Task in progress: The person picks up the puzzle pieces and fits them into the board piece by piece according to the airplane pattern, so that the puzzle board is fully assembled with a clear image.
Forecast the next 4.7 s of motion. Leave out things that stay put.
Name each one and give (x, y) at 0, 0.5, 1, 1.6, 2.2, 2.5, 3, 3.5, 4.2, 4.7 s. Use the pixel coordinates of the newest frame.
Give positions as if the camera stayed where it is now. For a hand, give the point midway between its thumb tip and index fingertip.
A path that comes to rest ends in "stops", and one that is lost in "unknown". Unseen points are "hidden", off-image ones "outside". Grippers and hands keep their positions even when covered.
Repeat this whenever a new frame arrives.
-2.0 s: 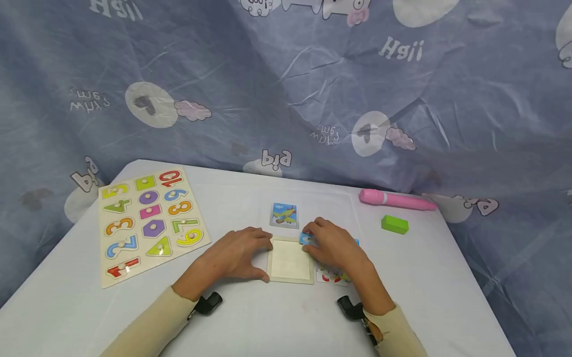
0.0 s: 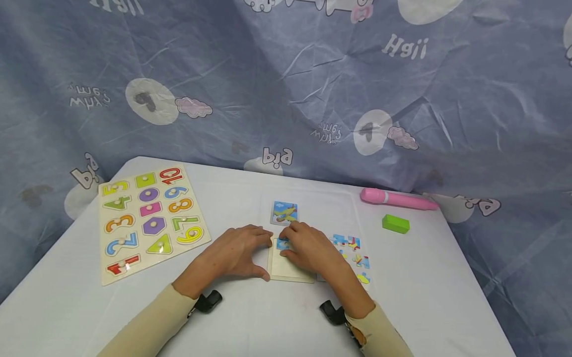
right hand: (287, 247) (284, 247) (283, 248) (291, 244) (312, 235) (316, 235) (329, 234) (336, 235) (345, 239) (346, 241)

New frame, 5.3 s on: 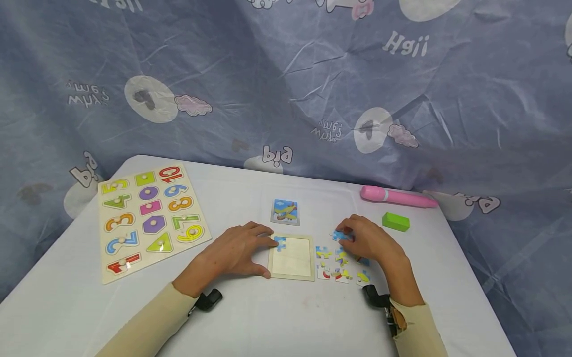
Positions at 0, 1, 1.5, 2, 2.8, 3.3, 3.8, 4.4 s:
blue sky edge puzzle piece: (341, 236) (327, 238) (318, 240) (307, 242) (297, 244) (293, 244) stops
right hand: (345, 238) (332, 239) (323, 242) (313, 245) (303, 245) (301, 246) stops

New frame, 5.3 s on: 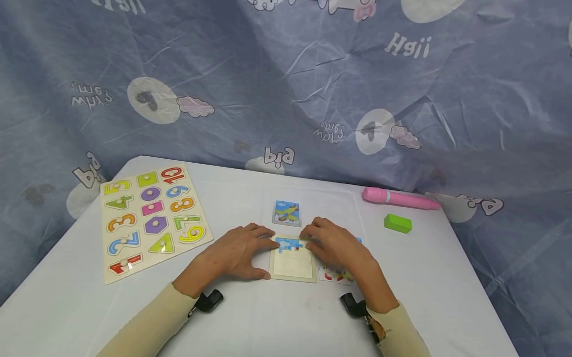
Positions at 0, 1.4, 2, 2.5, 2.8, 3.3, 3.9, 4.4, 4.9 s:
blue puzzle piece with red airplane tail: (359, 240) (359, 240) (359, 240) (359, 240) (356, 242) (356, 243) (355, 243) (350, 242) (342, 242)
right hand: (311, 243) (334, 238) (346, 238) (355, 240) (359, 243) (361, 246) (360, 245) (354, 244) (348, 244)

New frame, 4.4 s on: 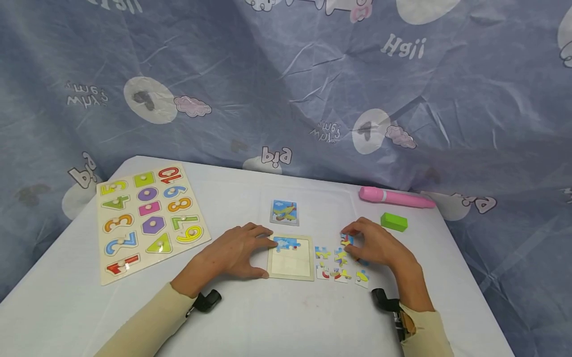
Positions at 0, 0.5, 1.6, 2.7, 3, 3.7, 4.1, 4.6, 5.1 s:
blue puzzle piece with red airplane tail: (348, 240) (340, 241) (322, 241) (308, 245) (306, 245) stops
right hand: (351, 242) (345, 243) (327, 244) (312, 249) stops

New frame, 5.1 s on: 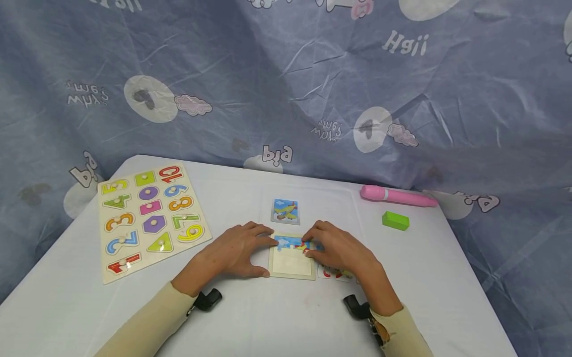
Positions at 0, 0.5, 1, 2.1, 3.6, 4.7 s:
right hand: (312, 250) (318, 251) (322, 252) (330, 253) (330, 253) (323, 254)

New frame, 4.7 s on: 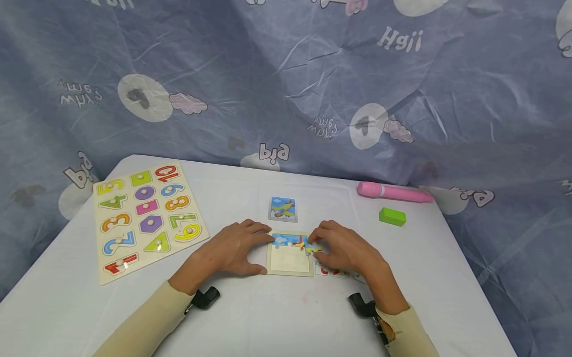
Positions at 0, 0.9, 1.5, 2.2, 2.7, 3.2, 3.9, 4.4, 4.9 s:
puzzle piece with yellow airplane wing: (313, 249) (299, 251) (288, 252) (281, 252) stops
right hand: (320, 251) (306, 252) (296, 253) (290, 254) (287, 254) stops

